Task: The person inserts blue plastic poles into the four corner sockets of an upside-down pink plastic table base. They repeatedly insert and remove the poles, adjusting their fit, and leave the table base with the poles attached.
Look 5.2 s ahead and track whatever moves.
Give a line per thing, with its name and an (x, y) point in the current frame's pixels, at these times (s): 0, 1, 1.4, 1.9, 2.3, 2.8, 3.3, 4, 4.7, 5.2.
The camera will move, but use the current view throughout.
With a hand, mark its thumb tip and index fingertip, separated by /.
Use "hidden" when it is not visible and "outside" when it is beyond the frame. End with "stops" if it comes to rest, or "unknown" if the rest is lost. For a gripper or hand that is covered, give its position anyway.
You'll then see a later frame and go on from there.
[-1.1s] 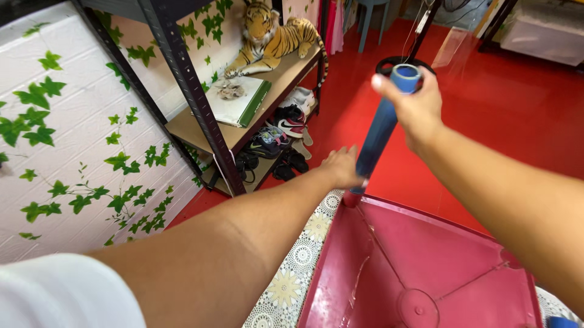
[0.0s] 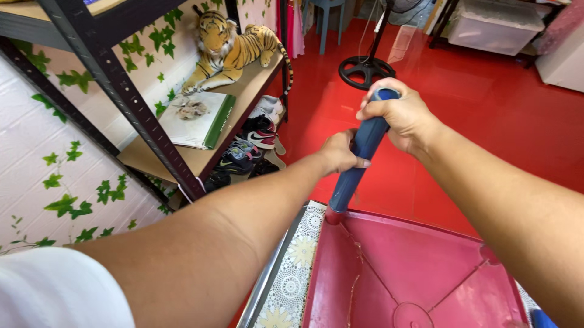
blue plastic pole: (362, 150) (366, 155) (362, 154) (362, 155) (358, 153) (355, 153) (360, 153) (359, 150) (364, 148) (373, 127)
left hand: (371, 165)/(361, 137) (377, 165)/(367, 139) (372, 165)/(366, 140) (371, 165)/(359, 139) (368, 166)/(355, 144) (375, 163)/(364, 147) (377, 168)/(367, 148) (382, 159)/(372, 139) (379, 168)/(376, 145) (391, 138)/(359, 115)
right hand: (364, 115)/(372, 97) (359, 108)/(378, 92) (367, 124)/(370, 98) (360, 116)/(369, 99) (347, 102)/(368, 90) (356, 120)/(359, 99) (361, 124)/(364, 100) (367, 125)/(366, 100) (370, 125)/(368, 101) (386, 67)/(407, 58)

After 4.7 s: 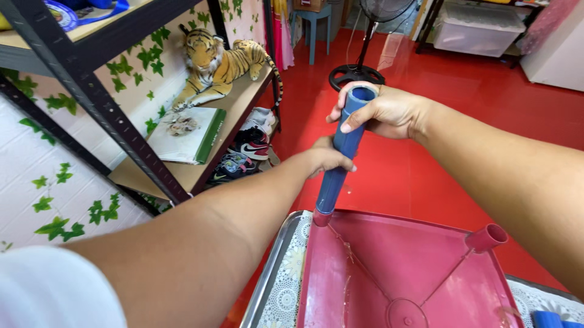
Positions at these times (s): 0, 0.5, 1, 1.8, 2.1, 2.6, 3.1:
blue plastic pole: (343, 150) (350, 130) (490, 161) outside outside outside outside
left hand: (360, 169)/(357, 147) (369, 139)/(337, 119) (416, 178)/(433, 139) outside outside outside outside
right hand: (345, 128)/(342, 106) (355, 73)/(375, 64) outside outside outside outside outside

